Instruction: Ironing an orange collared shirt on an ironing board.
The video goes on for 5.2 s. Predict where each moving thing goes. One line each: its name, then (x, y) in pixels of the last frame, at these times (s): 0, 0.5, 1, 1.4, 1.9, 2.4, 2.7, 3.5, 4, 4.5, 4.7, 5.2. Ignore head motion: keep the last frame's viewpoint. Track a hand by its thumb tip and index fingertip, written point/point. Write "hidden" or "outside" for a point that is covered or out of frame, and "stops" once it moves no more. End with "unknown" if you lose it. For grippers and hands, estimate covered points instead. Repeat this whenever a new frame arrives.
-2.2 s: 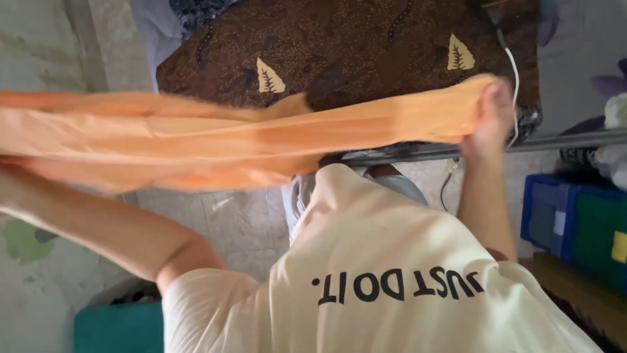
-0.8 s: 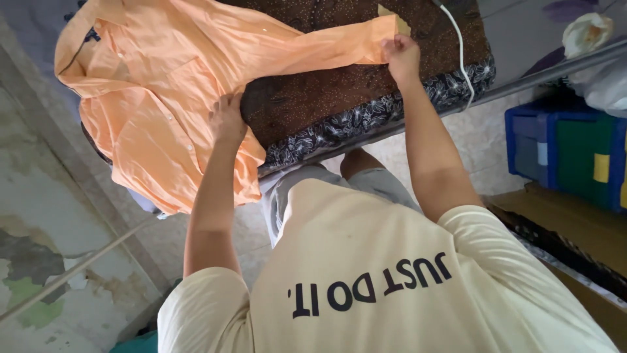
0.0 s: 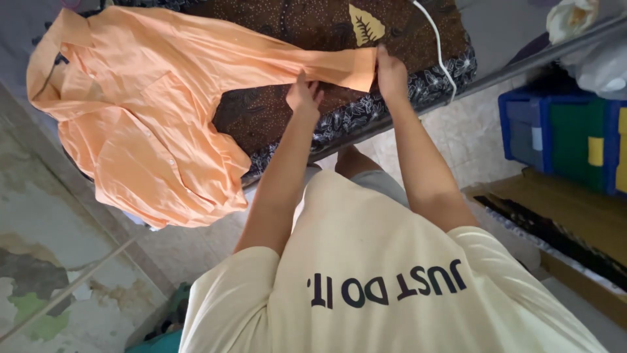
orange collared shirt: (167, 103) (173, 102) (152, 94) (150, 83) (164, 90) (164, 82) (162, 83) (179, 79) (162, 91) (182, 96) (177, 93) (129, 183)
left hand: (303, 70)/(305, 71) (290, 75)/(294, 79) (190, 17)/(188, 23) outside (343, 68)/(344, 66) (332, 59)/(334, 61) (326, 70)/(328, 75) (180, 9)/(178, 7) (200, 11)/(179, 5) (137, 40)/(131, 45) (102, 42)/(111, 38) outside/(5, 226)
right hand: (377, 54)/(375, 65) (385, 37)/(379, 33) (375, 45)/(371, 42) (388, 25)/(383, 33) (368, 62)/(368, 70) (362, 51)/(356, 52) (371, 42)/(381, 43) (390, 23)/(392, 30) (408, 24)/(410, 37) (426, 35)/(426, 48) (442, 38)/(442, 50) (468, 37)/(466, 41)

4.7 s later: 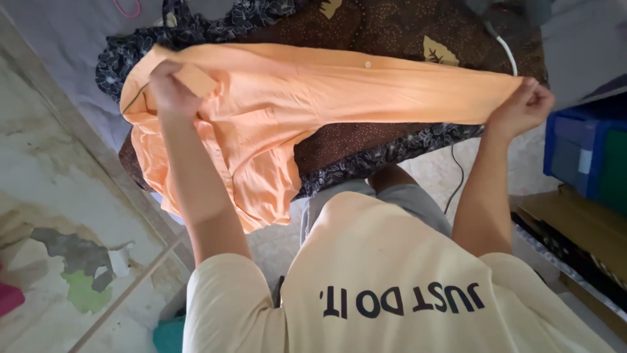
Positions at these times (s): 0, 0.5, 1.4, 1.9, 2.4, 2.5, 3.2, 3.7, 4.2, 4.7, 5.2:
orange collared shirt: (250, 118) (231, 238) (252, 121) (257, 126) (266, 119) (266, 120) (281, 119) (291, 108) (270, 110) (282, 108) (296, 107)
left hand: (180, 62)/(187, 58) (119, 290)/(118, 271) (167, 61)/(170, 78) (213, 59)/(196, 58) (255, 41)/(254, 42) (268, 38)/(262, 41) (340, 51)/(316, 44) (352, 38)/(324, 30) (400, 60)/(383, 53) (447, 78)/(435, 65) (496, 67)/(479, 66)
right hand: (534, 77)/(530, 88) (586, 105)/(579, 105) (501, 41)/(503, 54) (515, 53)/(502, 71) (511, 66)/(509, 77) (509, 58)/(505, 71) (516, 59)/(513, 66) (513, 64)/(521, 69) (456, 95)/(446, 96) (490, 93)/(485, 83) (517, 82)/(513, 72)

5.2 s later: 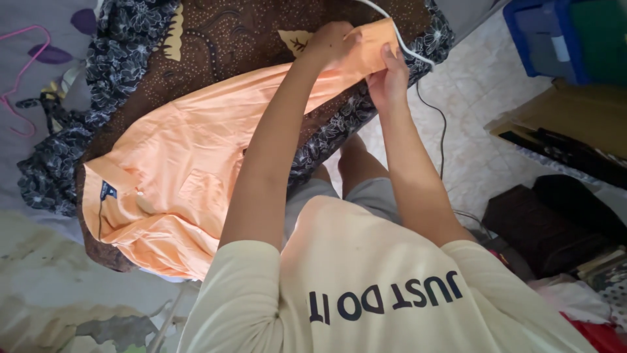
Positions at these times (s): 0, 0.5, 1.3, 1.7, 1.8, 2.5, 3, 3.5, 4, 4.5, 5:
orange collared shirt: (196, 162) (192, 169) (183, 180) (183, 178) (180, 181) (181, 180) (188, 177) (189, 177) (166, 196) (181, 187) (178, 192)
gray electric iron: (242, 3) (242, 3) (242, 3) (242, 3) (242, 3) (242, 3) outside (95, 148) (89, 164) (69, 178) (74, 171)
left hand: (362, 40)/(351, 43) (344, 96)/(333, 69) (114, 143)/(109, 168) (105, 151)/(105, 159) (101, 153)/(94, 162) (205, 97)/(153, 94) (165, 130)/(138, 126) (146, 117)/(124, 130) (82, 158)/(74, 172) (94, 157)/(96, 157) (88, 177)/(74, 180)
right hand: (388, 45)/(384, 34) (372, 26)/(382, 25) (313, 65)/(345, 23) (311, 66)/(342, 24) (314, 65)/(344, 23) (314, 16)/outside outside (188, 115)/(208, 91) (153, 123)/(160, 108) (134, 140)/(137, 125) (127, 144)/(128, 131)

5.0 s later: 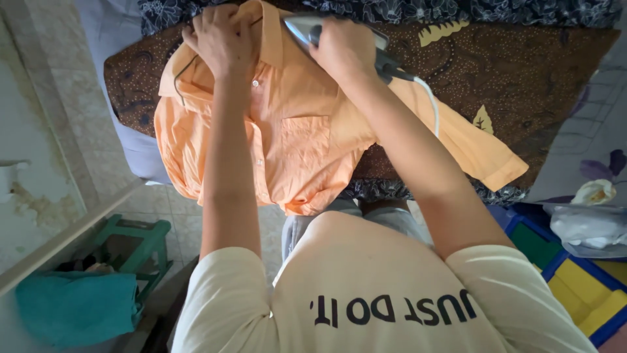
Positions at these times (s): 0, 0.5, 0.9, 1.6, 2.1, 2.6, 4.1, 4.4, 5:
orange collared shirt: (294, 118) (298, 120) (298, 118) (298, 119) (299, 119) (305, 119) (320, 117) (329, 116) (329, 115)
gray electric iron: (335, 41) (361, 59) (328, 38) (407, 42) (348, 40) (369, 37) hidden hidden hidden
left hand: (239, 19)/(225, 6) (236, 18)/(230, 18) (233, 17)/(228, 16) (233, 16)/(228, 14) (232, 18)/(229, 16) (233, 14)/(229, 13) (435, 146)/(432, 146) (449, 157)/(450, 155) (462, 164)/(455, 164)
right hand: (316, 43)/(332, 38) (342, 57)/(362, 55) (304, 39)/(322, 32) (389, 43)/(418, 30) (329, 38)/(350, 30) (347, 40)/(367, 30) unknown

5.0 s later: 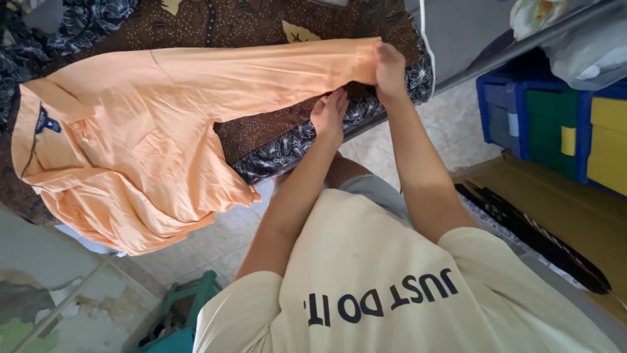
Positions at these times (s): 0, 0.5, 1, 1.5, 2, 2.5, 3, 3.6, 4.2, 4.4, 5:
orange collared shirt: (157, 132) (159, 133) (165, 133) (166, 136) (168, 133) (165, 132) (162, 133) (156, 129) (151, 139) (145, 143) (145, 149)
gray electric iron: hidden hidden hidden hidden hidden hidden hidden hidden (275, 21) (223, 98) (212, 109)
left hand: (336, 90)/(336, 93) (350, 78)/(345, 74) (364, 76)/(373, 73) (362, 82)/(363, 83) (230, 112)/(243, 116) (231, 109)/(229, 123) (290, 92)/(286, 49) (294, 92)/(221, 45) (237, 136)/(194, 114) (227, 150)/(211, 133) (205, 158)/(207, 143)
right hand: (377, 45)/(369, 48) (369, 49)/(368, 52) (374, 38)/(376, 40) (379, 38)/(381, 33) (366, 68)/(363, 86) (373, 62)/(387, 65) (366, 28)/(378, 35) (372, 17)/(386, 22) (248, 21)/(275, 7) (212, 97)/(231, 78) (194, 104)/(215, 95)

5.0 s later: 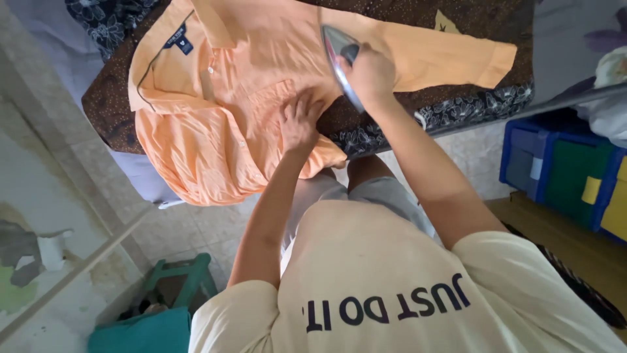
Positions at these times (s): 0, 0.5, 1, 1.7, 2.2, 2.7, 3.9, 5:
orange collared shirt: (260, 88) (261, 84) (268, 84) (279, 78) (301, 76) (298, 84) (293, 83) (323, 78)
gray electric iron: (351, 64) (349, 47) (438, 66) hidden hidden hidden hidden hidden
left hand: (313, 113)/(321, 99) (312, 122)/(318, 99) (319, 120)/(321, 96) (392, 75)/(379, 28) (491, 77)/(490, 67) (501, 69)/(484, 61) (538, 72)/(528, 57) (501, 67)/(493, 59)
right hand: (338, 54)/(358, 51) (334, 34)/(357, 37) (424, 61)/(450, 60) (484, 2)/(503, 5) (530, 36)/(540, 30) (470, 85)/(469, 85) (465, 76)/(438, 72) (505, 78)/(499, 76)

